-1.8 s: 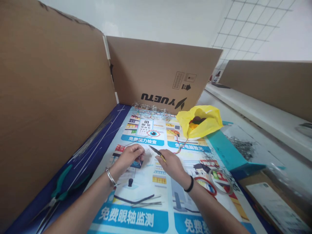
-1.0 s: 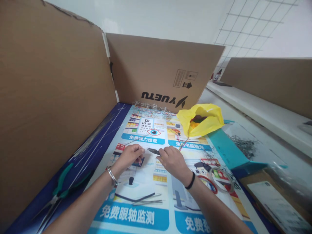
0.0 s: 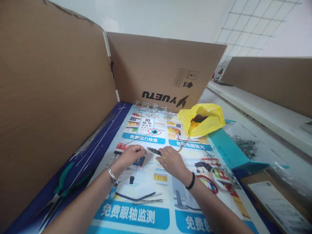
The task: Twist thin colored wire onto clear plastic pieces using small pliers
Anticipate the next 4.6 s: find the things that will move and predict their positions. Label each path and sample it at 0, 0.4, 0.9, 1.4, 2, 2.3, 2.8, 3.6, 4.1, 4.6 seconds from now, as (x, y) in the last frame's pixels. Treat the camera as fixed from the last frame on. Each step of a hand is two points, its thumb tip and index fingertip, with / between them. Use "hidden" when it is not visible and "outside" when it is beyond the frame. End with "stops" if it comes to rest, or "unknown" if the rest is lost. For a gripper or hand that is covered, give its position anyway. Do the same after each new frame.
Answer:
right hand: (158, 157)/(158, 152) (159, 157)/(160, 151) (159, 158)/(159, 153) (159, 158)/(159, 153) (162, 158)/(161, 152) (162, 157)/(161, 151) (166, 155)/(164, 149) (164, 155)/(162, 150) (161, 157)/(161, 152) (160, 156)/(160, 152)

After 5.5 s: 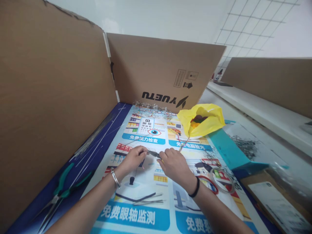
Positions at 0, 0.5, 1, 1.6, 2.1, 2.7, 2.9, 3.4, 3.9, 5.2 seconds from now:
yellow-handled needle-nose pliers: (158, 155) (158, 155) (158, 155) (160, 163) (161, 159) (163, 152) (162, 154) (161, 156) (159, 156) (161, 154)
right hand: (159, 160)/(161, 158) (160, 160)/(162, 157) (160, 160)/(162, 158) (161, 166)/(160, 161) (163, 163)/(161, 157) (165, 158)/(163, 151) (163, 158)/(162, 152) (162, 162)/(161, 155) (164, 157)/(163, 155) (163, 158)/(162, 151)

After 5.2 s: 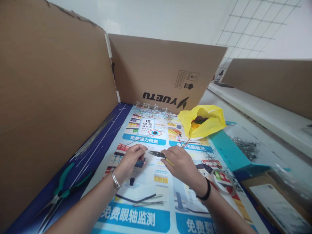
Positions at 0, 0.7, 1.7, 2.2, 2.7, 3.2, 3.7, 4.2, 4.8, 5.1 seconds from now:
left hand: (147, 149)/(145, 153) (150, 152)/(150, 153) (151, 153)/(149, 156) (151, 154)/(149, 157) (146, 148)/(144, 151) (148, 150)/(147, 154) stops
right hand: (163, 158)/(162, 152) (162, 157)/(162, 152) (164, 158)/(162, 154) (163, 159)/(163, 157) (153, 163)/(159, 150) (153, 164)/(157, 152) (154, 165)/(159, 150) (151, 164)/(156, 151) stops

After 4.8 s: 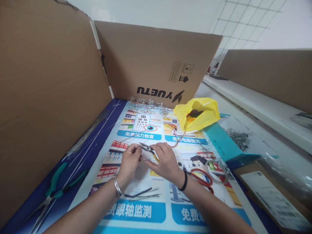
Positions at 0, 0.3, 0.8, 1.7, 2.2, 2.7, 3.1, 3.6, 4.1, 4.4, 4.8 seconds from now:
yellow-handled needle-nose pliers: (151, 150) (151, 150) (150, 152) (157, 149) (160, 142) (160, 142) (161, 142) (157, 146) (159, 144) (161, 146) (161, 147)
clear plastic piece with thin wire: (141, 149) (141, 149) (141, 150) (145, 151) (148, 152) (149, 153) (147, 151) (151, 153) (147, 153) (145, 151) (144, 149)
left hand: (142, 147)/(142, 149) (143, 147)/(143, 150) (144, 147)/(144, 150) (144, 148)/(143, 152) (145, 150)/(145, 154) (148, 153)/(146, 156) (146, 150)/(145, 154) (150, 154)/(150, 152) (148, 150)/(147, 154) (145, 147)/(143, 150) (143, 145)/(142, 149)
right hand: (147, 160)/(150, 147) (148, 159)/(150, 148) (145, 160)/(148, 149) (150, 160)/(152, 146) (158, 147)/(157, 144) (155, 150)/(154, 144) (157, 148)/(156, 145) (155, 154)/(153, 152) (158, 150)/(156, 148) (160, 153)/(159, 147) (159, 153)/(158, 148)

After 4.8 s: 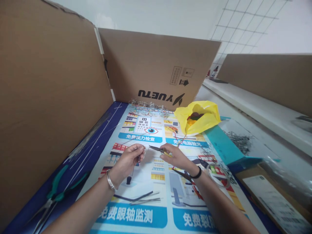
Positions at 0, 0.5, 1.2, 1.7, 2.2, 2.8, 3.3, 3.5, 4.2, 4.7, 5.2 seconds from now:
yellow-handled needle-nose pliers: (162, 150) (161, 151) (162, 150) (161, 151) (161, 152) (160, 153) (158, 153) (158, 153) (157, 153) stops
right hand: (161, 156)/(159, 151) (159, 156)/(158, 153) (160, 154)/(159, 152) (159, 155)/(159, 153) (159, 155)/(160, 155) (157, 156)/(159, 156) (152, 158)/(158, 158) (154, 156)/(158, 158) stops

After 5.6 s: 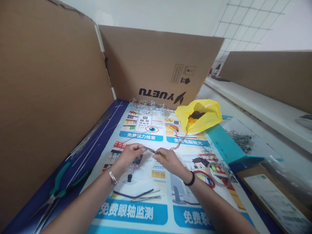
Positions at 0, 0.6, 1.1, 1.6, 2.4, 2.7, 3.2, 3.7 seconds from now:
right hand: (154, 155)/(157, 159) (156, 157)/(158, 155) (155, 159)/(158, 155) (152, 157)/(153, 153) (153, 157)/(152, 156) (152, 157)/(152, 157) (156, 158)/(157, 153) (156, 159)/(156, 154)

